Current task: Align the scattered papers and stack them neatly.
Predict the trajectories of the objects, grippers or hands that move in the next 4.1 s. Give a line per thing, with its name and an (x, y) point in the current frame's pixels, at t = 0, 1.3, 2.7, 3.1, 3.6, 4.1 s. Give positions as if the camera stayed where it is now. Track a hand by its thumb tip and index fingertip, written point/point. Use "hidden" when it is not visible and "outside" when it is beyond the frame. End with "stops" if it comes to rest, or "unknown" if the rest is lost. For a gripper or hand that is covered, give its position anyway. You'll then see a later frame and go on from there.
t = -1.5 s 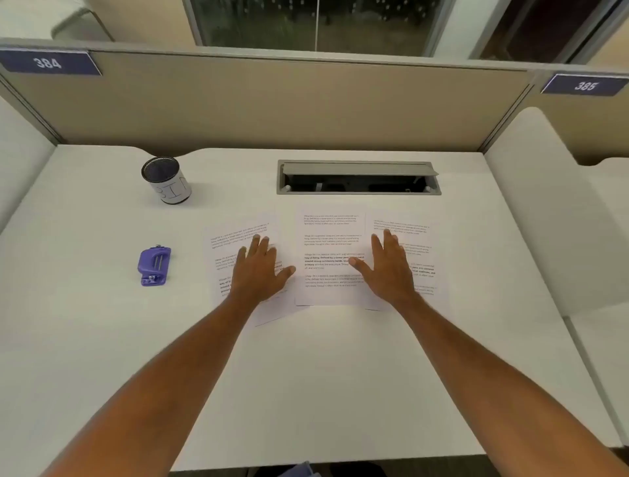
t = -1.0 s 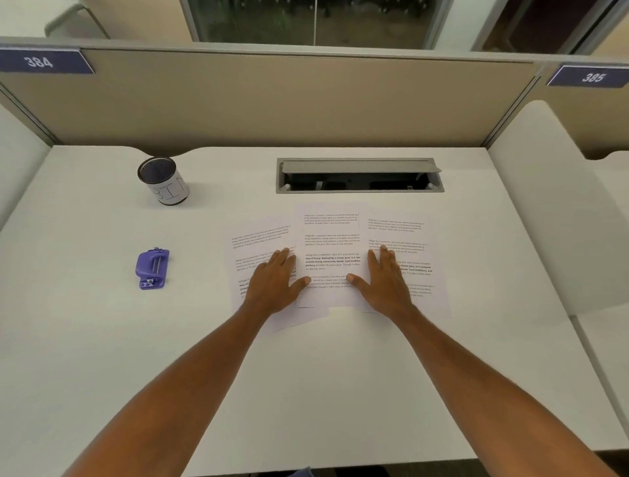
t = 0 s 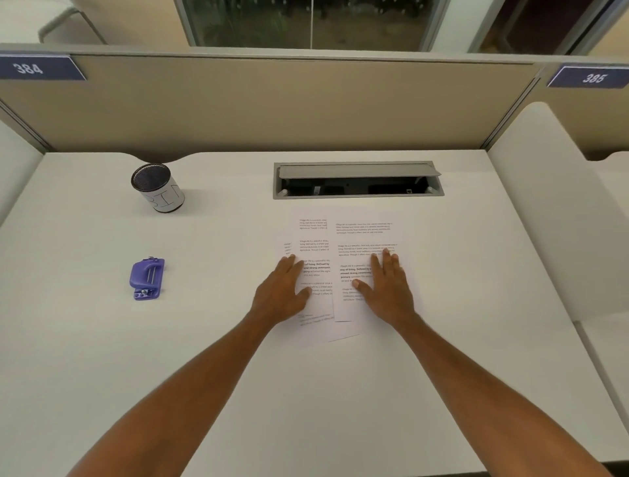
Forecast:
stack of printed paper sheets: (342, 272) (349, 276) (347, 247) (350, 223) (347, 234) (348, 237)
left hand: (308, 288)/(297, 259) (340, 318)/(337, 287) (319, 256)/(317, 249) (314, 235)/(312, 220) (315, 225)/(315, 209) (319, 227)/(315, 211)
right hand: (356, 279)/(378, 253) (372, 281)/(396, 270) (379, 252)/(382, 236) (379, 242)/(379, 222) (373, 233)/(377, 213) (366, 240)/(372, 219)

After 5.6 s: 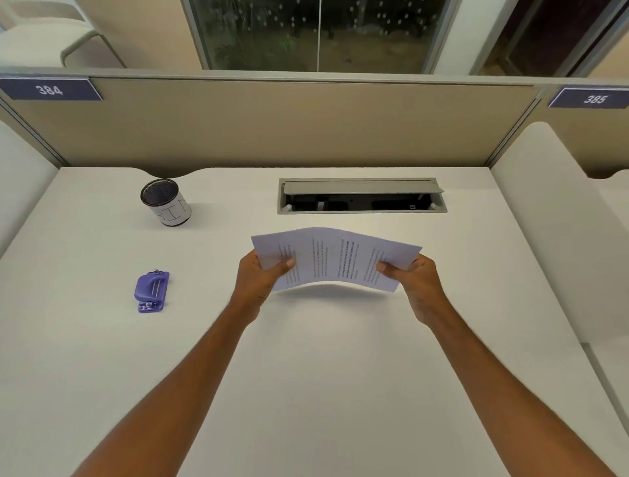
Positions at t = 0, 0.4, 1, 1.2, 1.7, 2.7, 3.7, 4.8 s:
stack of printed paper sheets: (335, 258) (338, 263) (335, 231) (340, 224) (341, 238) (316, 223) (333, 237) (328, 242)
left hand: (293, 260)/(286, 247) (294, 265)/(291, 253) (296, 256)/(290, 239) (306, 257)/(299, 243) (305, 258)/(296, 240) (306, 241)/(296, 222) (284, 244)/(280, 227) (285, 253)/(278, 239)
right hand: (376, 265)/(383, 252) (374, 278)/(380, 260) (377, 253)/(386, 235) (353, 257)/(366, 231) (357, 255)/(361, 235) (367, 271)/(368, 260) (384, 248)/(392, 231) (383, 270)/(385, 258)

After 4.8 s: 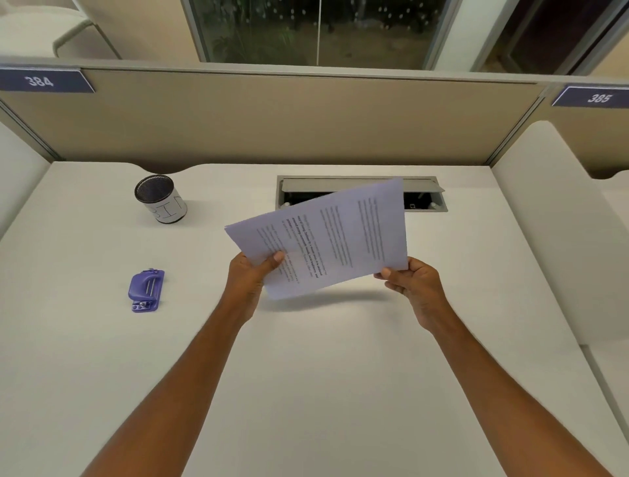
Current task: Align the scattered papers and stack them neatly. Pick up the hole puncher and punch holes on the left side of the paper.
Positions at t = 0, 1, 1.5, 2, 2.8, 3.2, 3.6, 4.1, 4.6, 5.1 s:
stack of printed paper sheets: (326, 242) (353, 250) (338, 272) (334, 275) (337, 282) (340, 282) (349, 285) (369, 293) (368, 298) (358, 300)
purple hole puncher: (146, 290) (146, 290) (146, 290) (146, 290) (140, 291) (149, 288) (213, 283) (289, 289) (307, 296) (308, 295)
left hand: (283, 253)/(275, 238) (306, 263)/(305, 259) (316, 270)/(315, 267) (280, 268)/(283, 270) (129, 277)/(133, 280) (142, 281)/(144, 283) (205, 274)/(207, 276) (284, 282)/(286, 284) (303, 287)/(302, 291) (305, 286)/(300, 289)
right hand: (383, 271)/(385, 258) (369, 270)/(373, 249) (362, 281)/(360, 268) (355, 280)/(355, 270) (353, 287)/(354, 279) (357, 289)/(358, 280) (366, 292)/(367, 283) (388, 299)/(388, 290) (387, 303)/(387, 294) (377, 302)/(376, 294)

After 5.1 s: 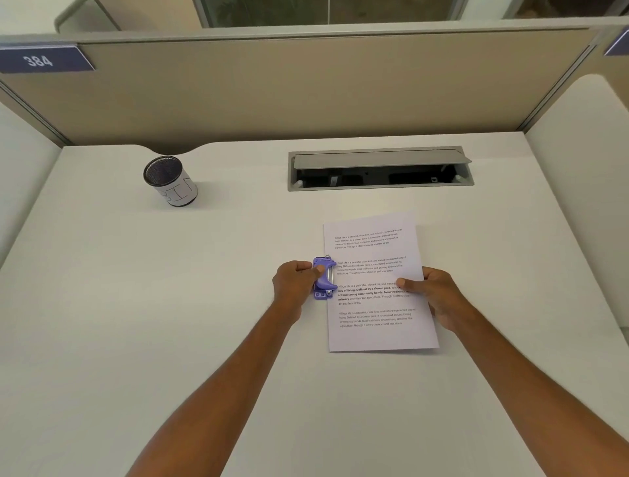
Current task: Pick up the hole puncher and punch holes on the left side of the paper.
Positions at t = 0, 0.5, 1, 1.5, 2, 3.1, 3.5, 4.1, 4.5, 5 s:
left hand: (321, 268)/(316, 271) (322, 268)/(320, 271) (322, 269)/(319, 273) (328, 266)/(312, 270) (327, 266)/(269, 250) (326, 270)/(267, 247) (325, 276)/(299, 251) (363, 363)/(357, 332) (365, 363)/(358, 331) (368, 365)/(359, 330)
right hand: (396, 284)/(396, 275) (394, 283)/(393, 275) (393, 279)/(393, 271) (392, 281)/(392, 272) (415, 264)/(429, 250) (433, 277)/(442, 266) (434, 286)/(442, 267) (425, 315)/(436, 303) (414, 300)/(427, 295) (409, 281)/(409, 275)

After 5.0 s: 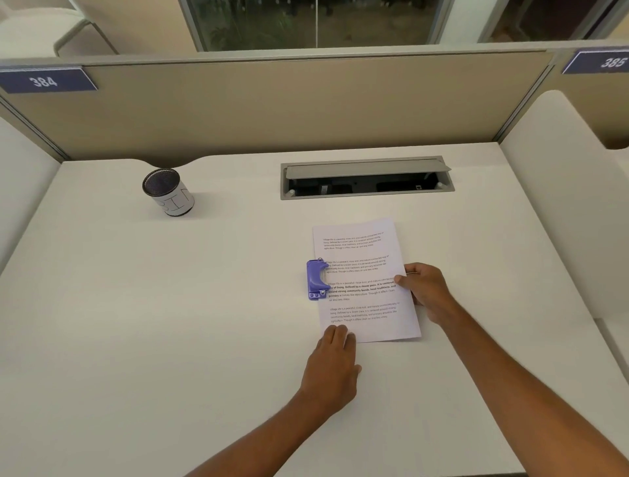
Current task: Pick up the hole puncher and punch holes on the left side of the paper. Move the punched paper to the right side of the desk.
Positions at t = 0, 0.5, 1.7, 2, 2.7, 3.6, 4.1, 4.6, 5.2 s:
stack of printed paper sheets: (363, 279) (378, 276) (475, 256) (488, 256) (489, 256) (496, 249) stops
purple hole puncher: (317, 279) (317, 279) (317, 279) (317, 279) (317, 279) (320, 278) (319, 280) (318, 282) (246, 277)
left hand: (360, 361)/(351, 328) (334, 332)/(338, 334) (435, 248)/(434, 250) (456, 248)/(455, 249) (457, 244)/(459, 249) (314, 259)/(312, 255) (313, 276)/(317, 277) (311, 276)/(316, 273) (234, 273)/(237, 264)
right hand: (397, 281)/(396, 275) (413, 281)/(412, 274) (520, 252)/(520, 246) (532, 251)/(532, 245) (541, 244)/(542, 246) (351, 271)/(346, 275) (335, 277)/(336, 285) (333, 278)/(335, 289) (259, 272)/(257, 280)

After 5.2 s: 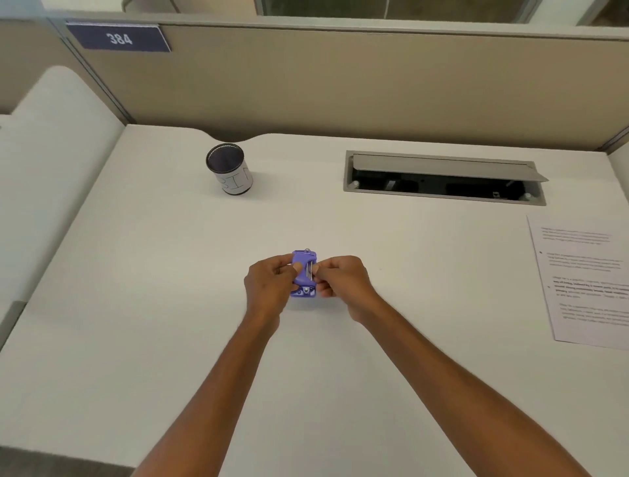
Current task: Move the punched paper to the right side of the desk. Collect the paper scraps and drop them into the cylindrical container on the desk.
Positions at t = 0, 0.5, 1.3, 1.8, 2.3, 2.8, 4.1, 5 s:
purple hole puncher: (304, 272) (221, 268) stops
left hand: (295, 267)/(297, 259) (209, 262)/(213, 255) (199, 256)/(192, 249) (344, 328)/(341, 298) (357, 293)/(359, 280) (378, 265)/(375, 270) (354, 266)/(354, 272) (344, 258)/(344, 267)
right hand: (319, 270)/(316, 278) (238, 275)/(229, 275) (246, 273)/(247, 269) (358, 335)/(371, 313) (391, 321)/(397, 301) (420, 309)/(419, 296) (409, 290)/(407, 296) (409, 261)/(405, 266)

